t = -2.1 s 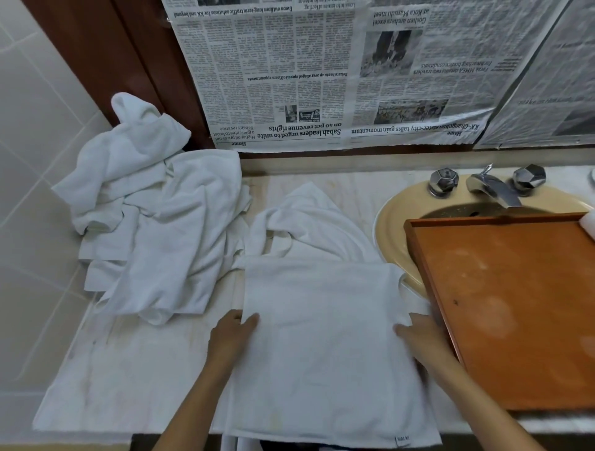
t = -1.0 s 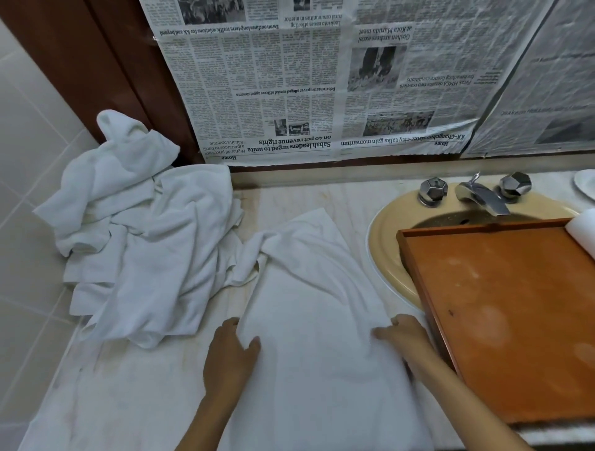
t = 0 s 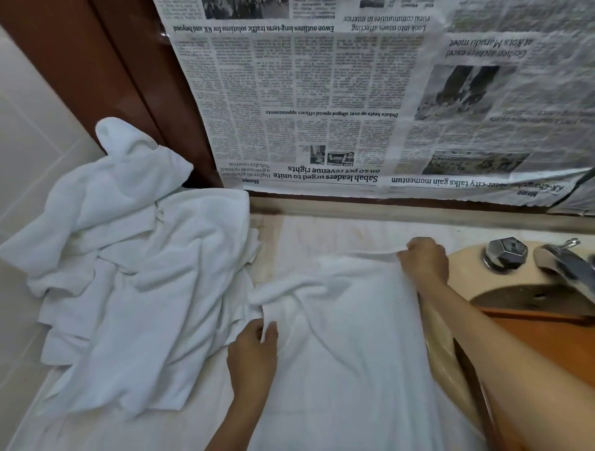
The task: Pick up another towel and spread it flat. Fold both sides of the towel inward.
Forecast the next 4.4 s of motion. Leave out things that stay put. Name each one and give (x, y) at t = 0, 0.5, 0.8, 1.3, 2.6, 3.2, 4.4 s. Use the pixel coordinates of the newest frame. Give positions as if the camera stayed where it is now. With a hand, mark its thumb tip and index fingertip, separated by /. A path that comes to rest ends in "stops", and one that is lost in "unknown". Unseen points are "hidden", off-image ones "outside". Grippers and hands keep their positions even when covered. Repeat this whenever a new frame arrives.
white hand towel: (344, 367) (331, 355) (332, 345) (334, 339) (320, 422) (324, 389) (315, 391)
left hand: (267, 323)/(271, 339) (275, 279)/(266, 280) (300, 293)/(290, 264) (301, 266)/(287, 244) outside/(256, 411) outside/(397, 436) (424, 417)/(417, 428)
right hand: (407, 258)/(406, 262) (355, 299)/(366, 272) (353, 298)/(365, 272) (362, 263)/(378, 242) (372, 429)/(384, 388) (412, 299)/(419, 285) (400, 268)/(408, 260)

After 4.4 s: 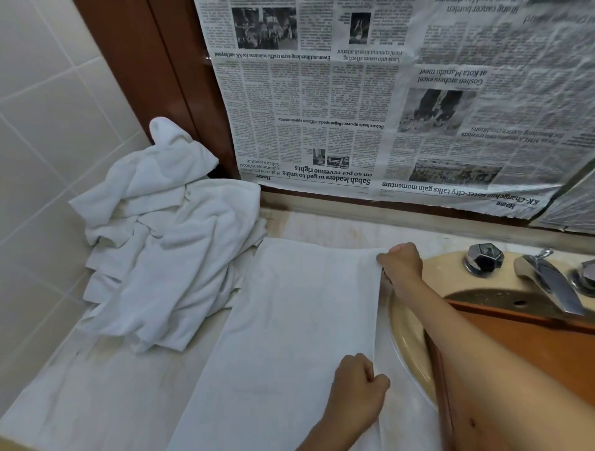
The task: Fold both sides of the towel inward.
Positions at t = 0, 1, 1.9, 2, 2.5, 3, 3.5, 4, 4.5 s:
white hand towel: (293, 349) (265, 363) (278, 353) (282, 351) (282, 350) (276, 350) (276, 353) (277, 372) (269, 353)
left hand: (381, 376)/(371, 381) (212, 378)/(209, 381) (229, 355)/(225, 366) (232, 351)/(229, 363) (226, 347)/(222, 363) (227, 345)/(224, 361) (228, 346)/(224, 362) (254, 352)/(252, 342) (232, 420)/(233, 408)
right hand: (382, 259)/(390, 252) (271, 315)/(275, 295) (294, 268)/(301, 265) (298, 267)/(304, 264) (293, 270)/(304, 268) (249, 340)/(266, 318) (276, 300)/(297, 278) (275, 313)/(295, 285) (289, 284)/(307, 260)

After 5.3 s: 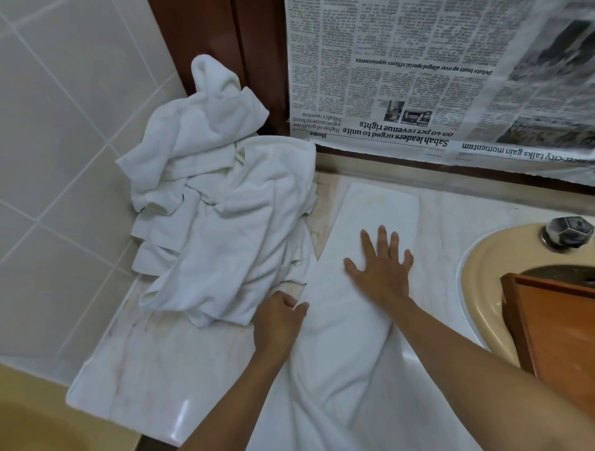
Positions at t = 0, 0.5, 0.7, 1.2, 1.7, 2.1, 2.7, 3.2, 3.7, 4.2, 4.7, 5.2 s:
white hand towel: (346, 321) (344, 327) (344, 325) (343, 336) (347, 335) (353, 319) (351, 332) (343, 340) (355, 334) (354, 328) (353, 324) (359, 322)
left hand: (303, 300)/(292, 305) (290, 338)/(284, 346) (297, 339)/(281, 348) (317, 321)/(305, 332) (313, 329)/(300, 316) (362, 343)/(334, 313) (318, 400)/(314, 357) (294, 403)/(283, 388) (311, 333)/(310, 355) (307, 344)/(294, 368) (297, 346)/(285, 378) (306, 331)/(296, 352)
right hand: (348, 258)/(366, 231) (348, 254)/(364, 230) (350, 256)/(365, 231) (331, 318)/(343, 289) (325, 313)/(340, 282) (345, 263)/(358, 236) (345, 263)/(361, 236) (348, 265)/(364, 241) (349, 266)/(363, 245) (337, 280)/(354, 255) (329, 274)/(339, 246) (336, 328)/(346, 296)

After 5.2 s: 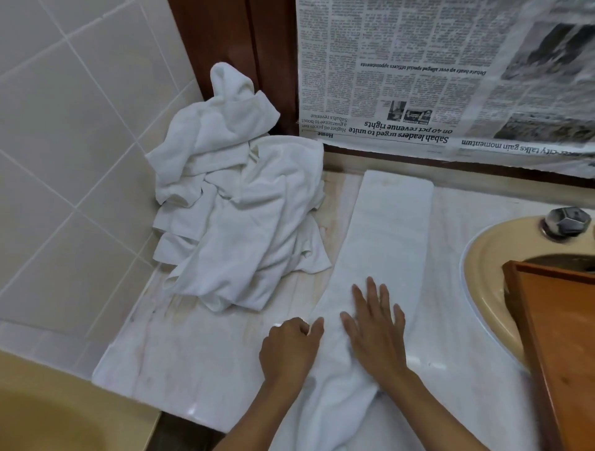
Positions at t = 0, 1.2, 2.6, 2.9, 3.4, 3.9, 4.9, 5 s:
white hand towel: (367, 307) (368, 312) (364, 320) (365, 319) (369, 321) (374, 317) (391, 282) (387, 284)
left hand: (318, 315)/(308, 335) (342, 374)/(340, 361) (297, 348)/(285, 353) (291, 370)/(276, 365) (335, 373)/(335, 335) (339, 374)/(339, 335) (364, 326)/(360, 295) (363, 341)/(358, 308)
right hand: (345, 312)/(355, 284) (360, 260)/(372, 236) (358, 280)/(374, 253) (358, 280)/(374, 254) (359, 273)/(372, 250) (375, 269)/(389, 247) (395, 370)/(409, 336) (402, 374)/(408, 344)

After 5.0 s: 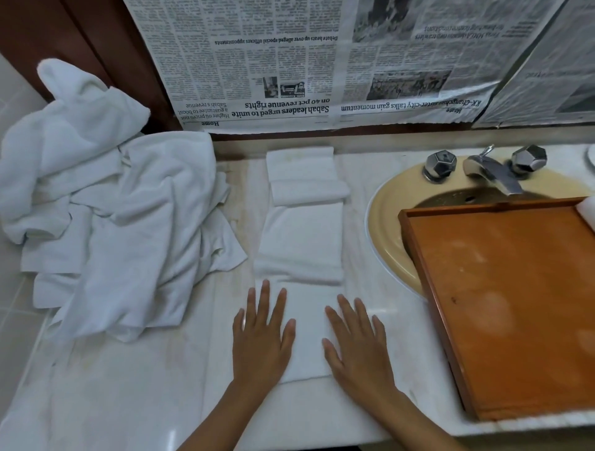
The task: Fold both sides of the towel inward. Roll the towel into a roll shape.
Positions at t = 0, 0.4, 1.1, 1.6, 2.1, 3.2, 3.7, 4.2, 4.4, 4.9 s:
white hand towel: (301, 260) (312, 288) (308, 303) (311, 304) (319, 301) (318, 306) (319, 304) (318, 301) stops
left hand: (288, 321)/(279, 291) (299, 377)/(292, 338) outside/(275, 414) outside/(278, 423) (277, 440)/(281, 426) (284, 425)/(289, 417) (286, 427)/(282, 406) (294, 436)/(286, 411) (274, 426)/(293, 401) (294, 436)/(288, 410)
right hand: (328, 340)/(330, 310) (317, 318)/(326, 285) (339, 436)/(356, 403) outside/(344, 438) (374, 420)/(365, 421) (370, 441)/(364, 424) (369, 408)/(362, 400) (365, 402)/(360, 395) stops

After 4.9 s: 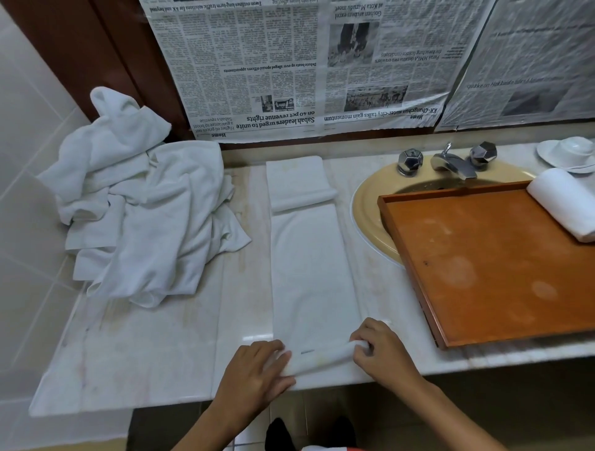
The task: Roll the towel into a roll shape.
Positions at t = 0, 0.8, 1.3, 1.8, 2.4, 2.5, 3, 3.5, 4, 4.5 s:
left hand: (293, 374)/(288, 354) (276, 334)/(273, 339) (290, 369)/(288, 350) (285, 329)/(283, 322) (291, 356)/(290, 336) (293, 346)/(289, 331) (283, 341)/(286, 333) (290, 344)/(294, 330) (286, 331)/(292, 320) (296, 347)/(299, 320)
right hand: (354, 345)/(348, 342) (349, 344)/(349, 339) (352, 346)/(345, 338) (350, 330)/(354, 325) (348, 348)/(341, 331) (348, 340)/(340, 327) (342, 331)/(342, 319) (346, 348)/(340, 325) (345, 327)/(337, 321) (346, 353)/(340, 323)

